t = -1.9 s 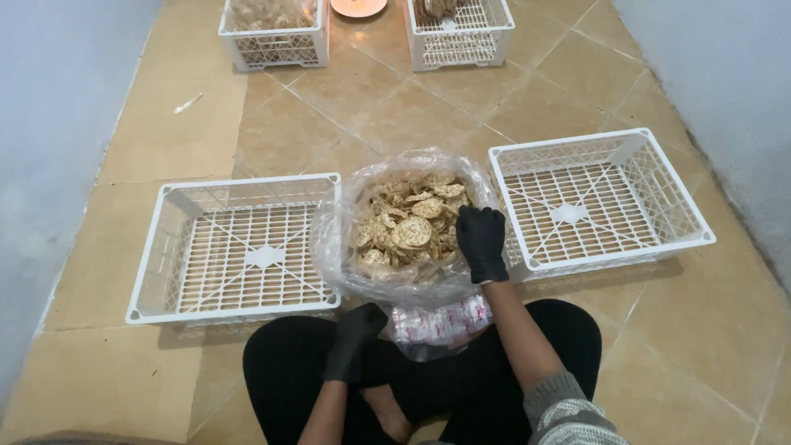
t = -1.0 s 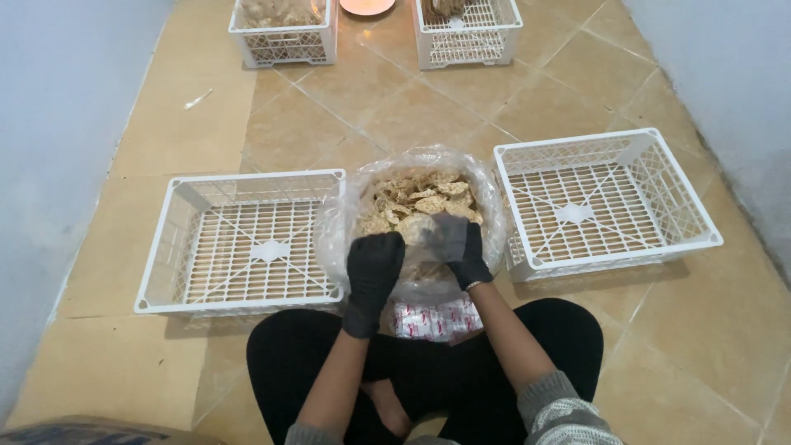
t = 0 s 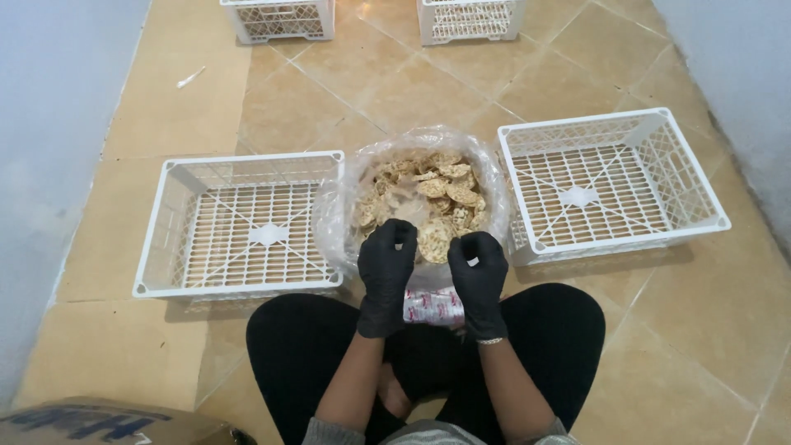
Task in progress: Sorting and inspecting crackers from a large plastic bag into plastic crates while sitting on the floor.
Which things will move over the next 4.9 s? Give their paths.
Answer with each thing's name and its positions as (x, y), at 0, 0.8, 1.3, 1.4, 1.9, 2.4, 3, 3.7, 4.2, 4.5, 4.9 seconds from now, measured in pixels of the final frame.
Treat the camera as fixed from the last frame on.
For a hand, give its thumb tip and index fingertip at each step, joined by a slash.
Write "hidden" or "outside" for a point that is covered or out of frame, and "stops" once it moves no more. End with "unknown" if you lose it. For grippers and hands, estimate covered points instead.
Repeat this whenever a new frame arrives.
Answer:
small clear plastic bag: (410, 213) (419, 213) (405, 209) (406, 213) (419, 218) (429, 219) (419, 214) (412, 221) (421, 230) (423, 226) (405, 215)
round golden cracker: (434, 241) (435, 240) hidden hidden hidden hidden hidden hidden (404, 242) (403, 231) (396, 223)
left hand: (415, 230)/(409, 233) (421, 232)/(417, 235) (430, 239)/(424, 238) (430, 242)/(425, 240) (435, 247)/(429, 246) (421, 218)/(413, 217) (401, 209)/(394, 211) (415, 226)/(407, 223) (385, 213)/(398, 210) (383, 216)/(383, 209) (383, 202)/(346, 189)
right hand: (453, 241)/(460, 247) (453, 239)/(456, 249) (432, 243)/(440, 242) (429, 246)/(436, 243) (444, 233)/(452, 237) (441, 218)/(450, 217) (441, 211)/(436, 208) (414, 218)/(419, 214) (439, 208)/(436, 220) (455, 200)/(452, 199) (432, 194)/(422, 185)

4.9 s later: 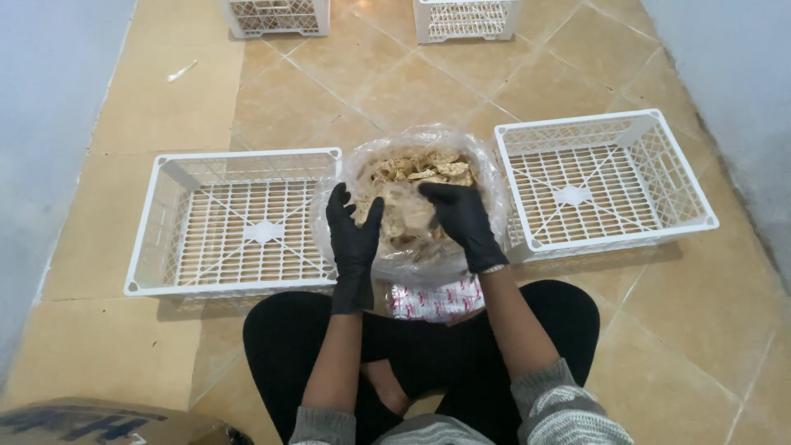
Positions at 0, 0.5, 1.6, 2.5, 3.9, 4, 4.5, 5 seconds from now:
small clear plastic bag: (403, 213) (381, 194) (386, 198) (385, 212) stops
round golden cracker: hidden hidden hidden hidden hidden (410, 214) (406, 213) (435, 219)
left hand: (381, 199)/(344, 186) (371, 206)/(366, 199) (392, 215)/(388, 214) (397, 235)/(378, 207) (379, 226)/(383, 213) (380, 226)/(385, 212) (382, 224)/(389, 215) (390, 226)/(397, 215)
right hand: (430, 192)/(420, 183) (398, 205)/(391, 182) (410, 206)/(419, 202) (396, 221)/(401, 231) (414, 213)/(414, 223) (419, 208)/(418, 214) (411, 227)/(411, 213) (449, 217)/(453, 209)

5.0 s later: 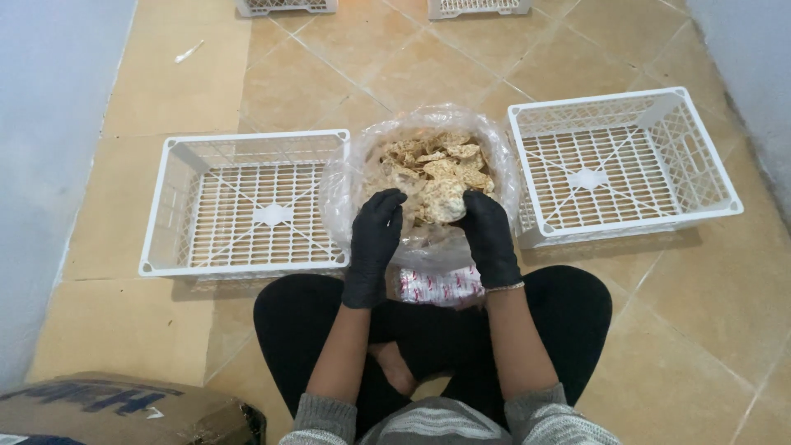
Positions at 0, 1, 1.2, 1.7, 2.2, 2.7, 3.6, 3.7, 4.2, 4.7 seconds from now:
small clear plastic bag: (398, 190) (402, 192) (401, 192) (407, 191) (401, 189) (401, 200) (400, 210) (400, 208) (395, 210) (392, 209)
round golden cracker: (445, 201) (428, 201) (435, 199) (428, 201) hidden hidden hidden hidden hidden hidden
left hand: (399, 208)/(406, 196) (399, 215)/(409, 196) (399, 213)/(410, 197) (407, 218)/(417, 198) (410, 222)/(424, 203) (460, 239)/(469, 223) (455, 237)/(460, 214) (458, 236)/(462, 215) (455, 233)/(460, 216) (459, 216)/(457, 211)
right hand: (459, 199)/(463, 192) (437, 218)/(452, 190) (447, 221)/(437, 208) (424, 236)/(414, 229) (431, 223)/(424, 214) (450, 210)/(452, 184) (449, 205)/(451, 200) (448, 205)/(450, 201) (440, 211)/(441, 205) (431, 216)/(430, 207)

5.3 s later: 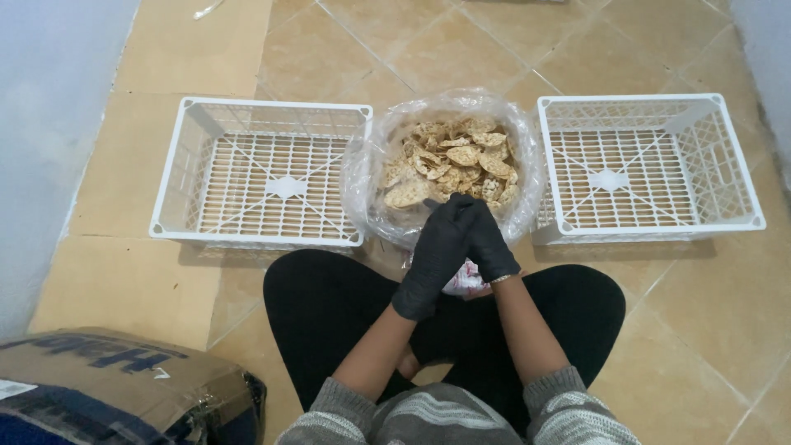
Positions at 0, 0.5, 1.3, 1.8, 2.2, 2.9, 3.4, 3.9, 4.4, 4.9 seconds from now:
small clear plastic bag: (412, 195) (412, 197) (407, 179) (409, 179) (410, 175) (391, 177) (421, 175) (428, 192) (427, 194) (422, 173)
round golden cracker: hidden hidden hidden (496, 160) (499, 163) (500, 161) (496, 159) (448, 197) (445, 200) (492, 179)
left hand: (476, 225)/(481, 206) (476, 222)/(477, 207) (417, 204)/(420, 191) (418, 208)/(426, 189) (415, 197)/(426, 188) (364, 162)/(381, 153) (406, 166)/(422, 155) (425, 194)/(442, 181) (424, 193)/(441, 182) (408, 163)/(418, 147)
right hand: (440, 211)/(439, 200) (431, 214)/(428, 201) (480, 170)/(493, 153) (509, 158)/(510, 149) (511, 159)/(515, 149) (505, 183)/(506, 159) (512, 177)/(510, 172) (465, 212)/(453, 201) (457, 209)/(456, 201) (484, 212)/(496, 202)

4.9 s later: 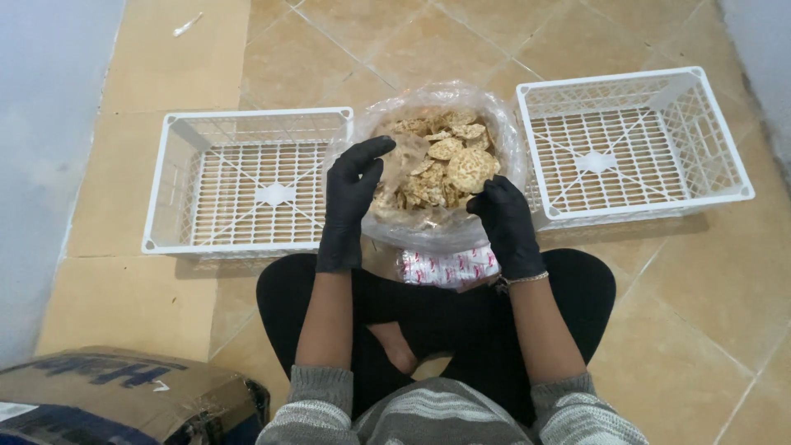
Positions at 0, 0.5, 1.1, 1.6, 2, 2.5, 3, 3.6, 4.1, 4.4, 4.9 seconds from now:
small clear plastic bag: (395, 168) (388, 147) (408, 173) (412, 183) (411, 189) (417, 192) (419, 192) (411, 195) (402, 197) (406, 198) (414, 195)
round golden cracker: (472, 169) (479, 165) (442, 188) (429, 179) (427, 186) (430, 190) (428, 188) hidden hidden hidden hidden
left hand: (381, 160)/(388, 143) (375, 128)/(386, 110) (399, 174)/(415, 163) (405, 187)/(421, 176) (403, 185)/(417, 176) (406, 191)/(422, 180) (411, 191)/(429, 180) (424, 193)/(437, 178) (467, 208)/(464, 195) (491, 239)/(496, 233) (372, 215)/(389, 201)
right hand: (467, 203)/(479, 192) (495, 183)/(500, 175) (460, 195)/(451, 188) (429, 192)/(417, 189) (449, 191)/(437, 190) (445, 210)/(440, 206) (435, 206)/(433, 202) (422, 199)/(420, 199) (441, 205)/(445, 201) (436, 213)/(443, 208) (446, 207)/(452, 198)

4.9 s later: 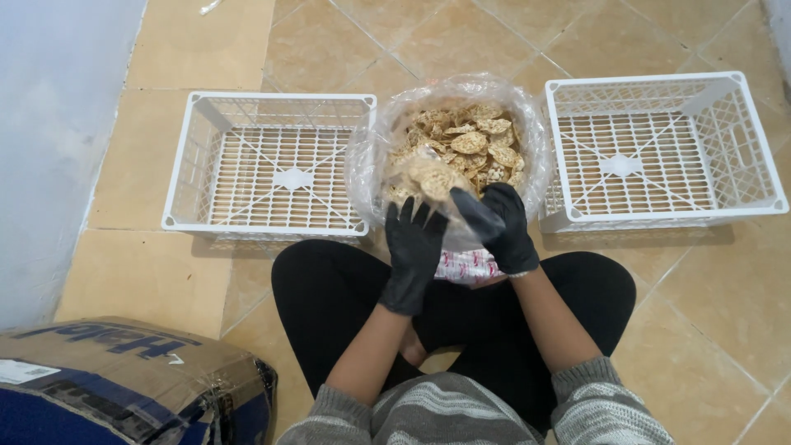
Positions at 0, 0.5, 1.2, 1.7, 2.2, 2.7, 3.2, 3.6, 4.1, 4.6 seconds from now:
small clear plastic bag: (436, 188) (428, 202) (436, 204) (443, 194) (443, 180) (441, 183) (419, 139) (413, 182) (402, 186) (411, 170)
left hand: (392, 205)/(410, 192) (376, 179)/(401, 160) (392, 177)/(409, 172) (385, 176)/(426, 179) (400, 176)/(420, 182) (406, 176)/(407, 178) (435, 134)/(402, 102) (394, 181)/(408, 157) (385, 184)/(401, 169) (397, 178)/(405, 157)
right hand: (469, 202)/(476, 193) (453, 221)/(451, 215) (459, 204)/(464, 201) (484, 168)/(479, 170) (478, 183)/(475, 172) (478, 172)/(474, 163) (426, 153)/(423, 140) (424, 170)/(416, 160) (412, 177)/(404, 167) (485, 166)/(498, 151)

